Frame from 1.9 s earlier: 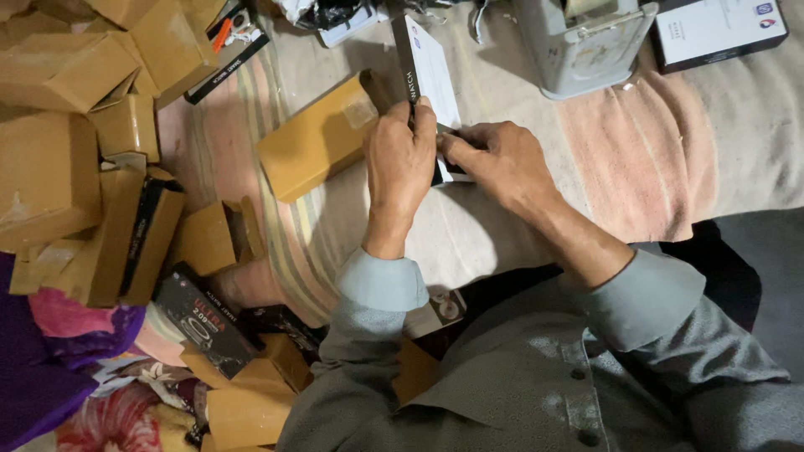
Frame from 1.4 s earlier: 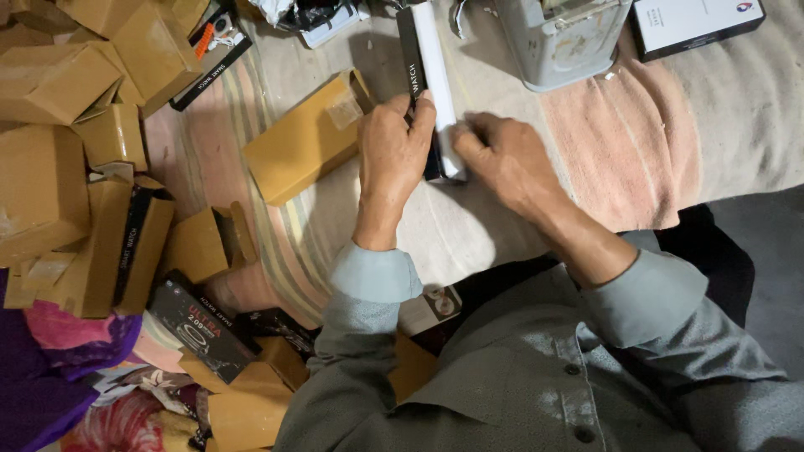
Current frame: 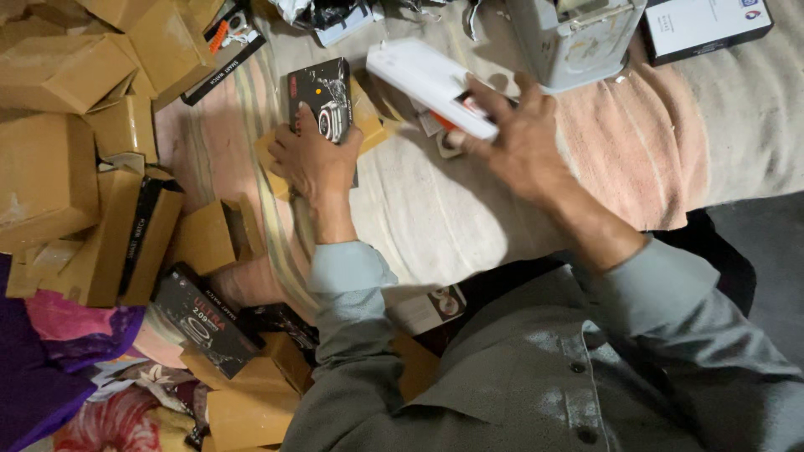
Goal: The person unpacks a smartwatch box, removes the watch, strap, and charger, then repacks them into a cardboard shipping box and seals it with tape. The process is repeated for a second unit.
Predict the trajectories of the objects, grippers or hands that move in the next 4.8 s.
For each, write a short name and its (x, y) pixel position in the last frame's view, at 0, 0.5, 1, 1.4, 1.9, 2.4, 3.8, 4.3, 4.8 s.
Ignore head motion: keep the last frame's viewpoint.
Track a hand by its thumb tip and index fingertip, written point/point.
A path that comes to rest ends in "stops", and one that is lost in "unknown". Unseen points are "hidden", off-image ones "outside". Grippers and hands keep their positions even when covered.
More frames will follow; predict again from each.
white compartment box tray: (433, 88) (475, 58) (460, 53) (452, 71) (469, 106) (476, 63) (469, 124) stops
smartwatch body: (450, 143) (450, 143) (444, 125) (470, 100) (478, 29) hidden (457, 85) (464, 82) (468, 78)
left hand: (358, 127)/(299, 100) (444, 29)/(423, 28) (425, 12)/(427, 13) (423, 39)/(427, 36) (475, 101)/(482, 67) unknown
right hand: (459, 142)/(475, 81) (563, 56)/(490, 78) (448, 148)/(458, 110) (476, 119)/(501, 72) (482, 50)/(478, 34) (517, 42)/(520, 39) (486, 101)/(478, 76) (479, 110)/(497, 77) (480, 106)/(492, 72)

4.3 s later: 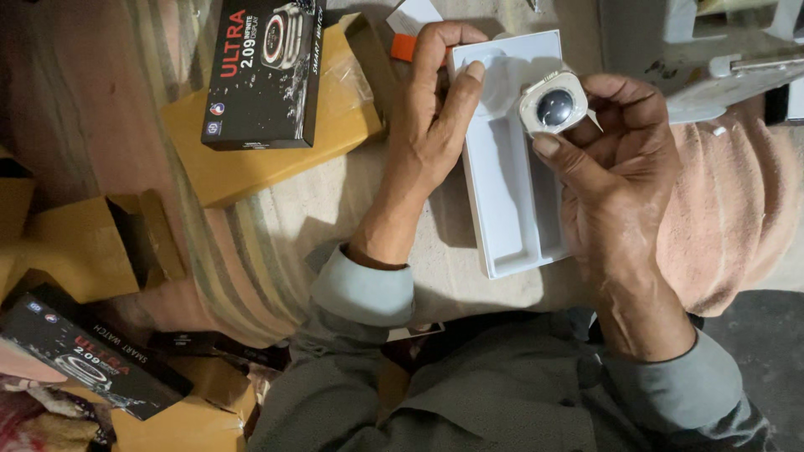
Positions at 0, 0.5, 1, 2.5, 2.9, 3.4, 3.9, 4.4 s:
white compartment box tray: (515, 156) (520, 158) (528, 171) (536, 176) (536, 150) (536, 150) (539, 160) (512, 225)
smartwatch body: (553, 105) (566, 103) (549, 103) (530, 146) (517, 212) (521, 246) (567, 121) (495, 135)
left hand: (476, 69)/(475, 49) (487, 80)/(494, 47) (498, 91)/(502, 59) (501, 86)/(519, 58) (490, 68)/(504, 51) (487, 73)/(499, 47) (494, 71)/(503, 55) (494, 96)/(518, 91)
right hand: (544, 137)/(591, 88) (549, 135)/(584, 76) (585, 112)/(574, 114) (486, 162)/(548, 81) (551, 176)/(565, 155) (524, 258)/(518, 221) (589, 120)/(588, 84) (539, 128)/(531, 113)

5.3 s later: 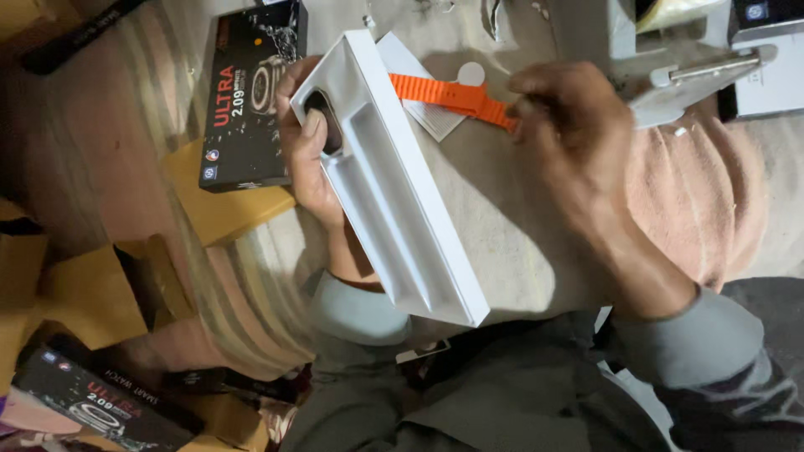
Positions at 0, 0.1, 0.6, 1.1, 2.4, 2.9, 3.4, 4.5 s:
white compartment box tray: (387, 182) (392, 173) (418, 178) (453, 170) (494, 175) (489, 156) (489, 156) (485, 164)
smartwatch body: (322, 122) (329, 111) (361, 116) (404, 106) (440, 107) (444, 100) (447, 103) (447, 113)
orange strap with holes: (436, 92) (436, 92) (436, 92) (436, 92) (597, 113) (533, 155) (513, 145) (510, 161)
orange strap with buckle: (498, 114) (505, 113) (548, 159) (626, 168) hidden hidden hidden hidden
left hand: (323, 119)/(322, 59) (320, 116)/(325, 63) (359, 112)/(365, 64) (400, 102)/(401, 58) (447, 99)/(444, 66) (447, 92)/(443, 65) (451, 97)/(449, 67) (450, 107)/(452, 74)
right hand: (525, 104)/(522, 81) (492, 111)/(497, 81) (522, 151)/(560, 107) (601, 176)/(647, 144) (623, 102)/(652, 99) (547, 162)/(569, 159) (536, 158)/(549, 159) (517, 198)/(534, 185)

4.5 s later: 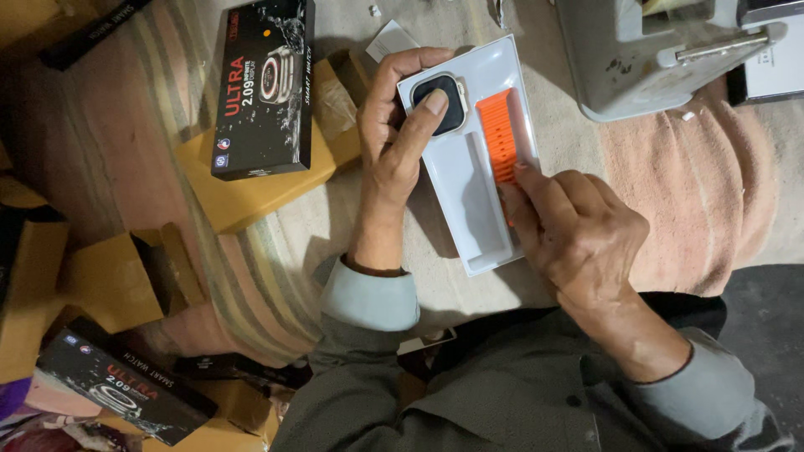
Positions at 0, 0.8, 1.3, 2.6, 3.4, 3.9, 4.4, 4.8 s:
white compartment box tray: (477, 154) (476, 167) (475, 169) (458, 160) (456, 173) (464, 183) (462, 177) (459, 171)
smartwatch body: (438, 104) (441, 116) (441, 121) (419, 106) (419, 114) (428, 120) (429, 117) (426, 113)
orange strap with holes: (502, 151) (504, 176) (509, 209) (486, 178) (485, 194) (489, 202) (487, 202) (480, 201)
orange strap with buckle: hidden hidden hidden (532, 191) (574, 158) (560, 131) (510, 194) (484, 199)
white charging cable: (475, 63) (475, 63) (475, 63) (475, 63) (475, 63) (475, 63) (475, 63) (497, 76)
left hand: (440, 98)/(442, 66) (439, 106)/(443, 77) (441, 113)/(444, 84) (416, 96)/(422, 71) (417, 102)/(425, 75) (426, 109)/(437, 85) (426, 107)/(439, 83) (424, 104)/(432, 75)
right hand: (512, 189)/(528, 175) (511, 163)/(511, 116) (508, 196)/(540, 205) (574, 161)/(581, 138) (597, 155)/(595, 144) (580, 129)/(580, 97) (533, 165)/(536, 154) (494, 168)/(494, 145)

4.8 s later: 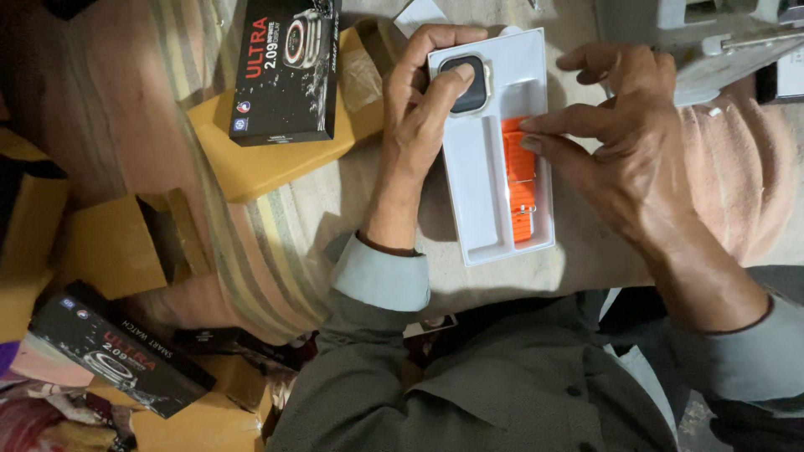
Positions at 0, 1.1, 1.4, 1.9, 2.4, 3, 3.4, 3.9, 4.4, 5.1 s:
white compartment box tray: (494, 148) (485, 150) (492, 147) (510, 144) (508, 140) (510, 143) (502, 146) (494, 150) (514, 133) (550, 91)
smartwatch body: (465, 84) (440, 82) (450, 82) (470, 78) (476, 77) (478, 82) (455, 81) (452, 84) (475, 70) (524, 12)
orange strap with holes: (511, 182) (504, 182) (514, 174) (530, 169) (530, 160) (532, 160) (526, 179) (516, 179) (539, 164) (557, 122)
orange strap with buckle: (523, 178) (514, 180) (524, 171) (538, 166) (538, 153) (537, 156) (537, 174) (529, 174) (550, 161) (569, 121)
white charging cable: (546, 49) (627, 93) (601, 71) (616, 87) (529, 172) (509, 173) (492, 186) (477, 207) (497, 194) (526, 133)
white instruction leaflet: (420, 16) (420, 16) (420, 16) (420, 16) (420, 16) (420, 16) (420, 16) (449, 21) (692, 101) (601, 103)
left hand: (463, 74)/(475, 42) (425, 69)/(445, 35) (439, 66)/(454, 35) (468, 58)/(475, 42) (469, 57)/(476, 42) (471, 62)/(480, 49) (446, 58)/(457, 42) (436, 56)/(449, 42) (464, 46)/(473, 28) outside
right hand: (533, 147)/(536, 122) (663, 50)/(678, 7) (618, 100)/(629, 77) (638, 131)/(645, 122) (548, 212)/(569, 198) (528, 212)/(537, 219) (598, 144)/(603, 156) (481, 111)/(475, 78) (726, 150)/(760, 113) (627, 144)/(634, 136)

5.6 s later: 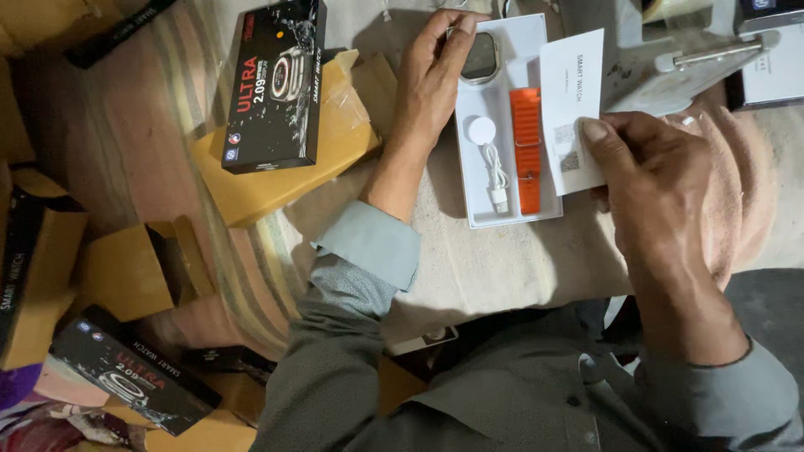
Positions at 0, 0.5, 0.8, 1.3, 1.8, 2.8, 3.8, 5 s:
black smartwatch box lid: (273, 85) (273, 85) (273, 85) (273, 85) (316, 75) (581, 180) (565, 7) (771, 168)
white compartment box tray: (507, 122) (502, 119) (495, 154) (508, 163) (522, 169) (607, 173) (730, 142) (724, 172)
smartwatch body: (479, 56) (473, 53) (487, 77) (511, 87) (534, 91) (668, 91) outside hidden
orange strap with buckle: (528, 146) (526, 202) (486, 242) (493, 245) (497, 249) (477, 251) (572, 219) hidden
white charging cable: (491, 162) (485, 163) (463, 188) (460, 191) (471, 195) hidden (637, 152) hidden
white instruction leaflet: (573, 113) (516, 126) (507, 164) (512, 165) (515, 164) (534, 160) (643, 146) hidden
left hand: (467, 23)/(483, 21) (461, 18)/(482, 19) (484, 34)/(505, 45) (359, 12)/outside (347, 86)/outside (593, 198)/(607, 22) outside (612, 212)/outside
right hand: (592, 130)/(585, 137) (549, 135)/(574, 147) (536, 153)/(529, 160) (549, 164)/(543, 175) (562, 171)/(555, 179) (599, 213)/(589, 192) (744, 205)/(716, 177) (767, 208)/(711, 175)

